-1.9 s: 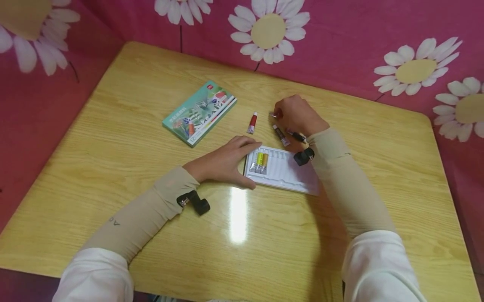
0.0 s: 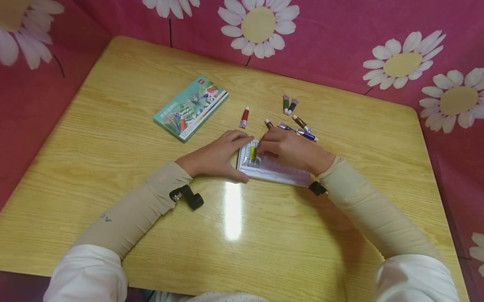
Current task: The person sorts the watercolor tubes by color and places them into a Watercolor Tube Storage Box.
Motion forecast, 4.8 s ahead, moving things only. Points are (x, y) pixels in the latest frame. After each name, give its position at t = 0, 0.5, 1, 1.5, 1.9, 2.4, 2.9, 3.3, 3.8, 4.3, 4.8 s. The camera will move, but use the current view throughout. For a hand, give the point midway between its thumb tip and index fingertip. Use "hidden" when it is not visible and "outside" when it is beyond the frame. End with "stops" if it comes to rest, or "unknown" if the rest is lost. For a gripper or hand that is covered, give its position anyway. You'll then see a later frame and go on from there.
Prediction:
right hand: (263, 156) (261, 160) (263, 159) (264, 159) (263, 160) (261, 149) (256, 136) (253, 130) (242, 129) (240, 130) (244, 130)

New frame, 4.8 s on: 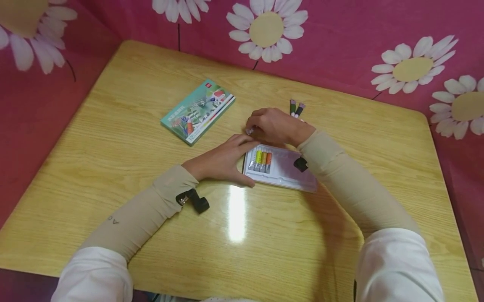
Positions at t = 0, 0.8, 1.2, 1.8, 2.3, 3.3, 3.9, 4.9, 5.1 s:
red paint tube: (252, 128) (260, 131) (264, 132) (270, 137) (274, 144) (274, 159) stops
right hand: (250, 134) (258, 137) (260, 139) (268, 143) (276, 147) (275, 167) (276, 167) (279, 160) (281, 156)

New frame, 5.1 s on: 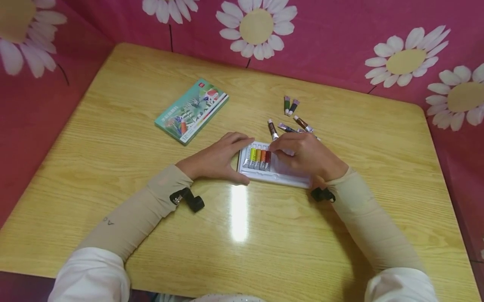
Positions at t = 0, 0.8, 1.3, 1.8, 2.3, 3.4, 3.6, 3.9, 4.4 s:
right hand: (275, 153) (287, 138) (300, 129) (310, 129) (310, 134) (313, 134) (311, 135) (311, 134) (314, 131)

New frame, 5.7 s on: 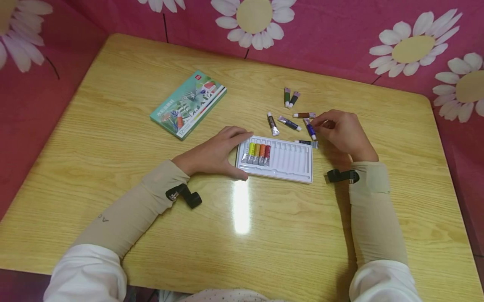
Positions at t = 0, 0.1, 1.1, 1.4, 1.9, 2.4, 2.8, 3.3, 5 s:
right hand: (316, 128) (315, 128) (311, 132) (310, 132) stops

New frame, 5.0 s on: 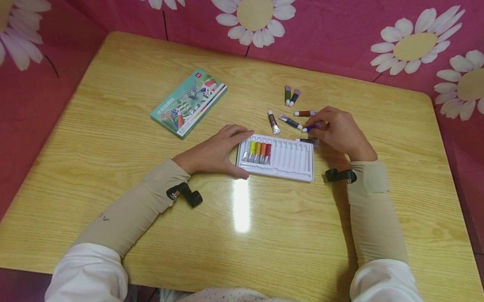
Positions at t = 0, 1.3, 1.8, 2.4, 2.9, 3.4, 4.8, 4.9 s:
bright blue paint tube: (311, 128) (306, 128) (299, 132) (286, 136) (276, 143) (274, 149) stops
right hand: (308, 130) (301, 130) (295, 134) (282, 137) (275, 143) (274, 147) stops

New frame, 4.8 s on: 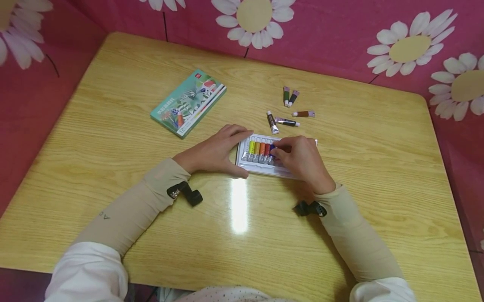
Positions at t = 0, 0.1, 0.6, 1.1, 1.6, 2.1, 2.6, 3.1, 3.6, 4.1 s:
dark navy paint tube: (287, 122) (287, 122) (287, 122) (287, 122) (284, 122) (287, 125) (296, 125) (296, 126) (292, 126) (283, 139)
right hand: (274, 149) (275, 149) (275, 147) (289, 129) (289, 120) (289, 124) (295, 124) (296, 126) (288, 128) (284, 140)

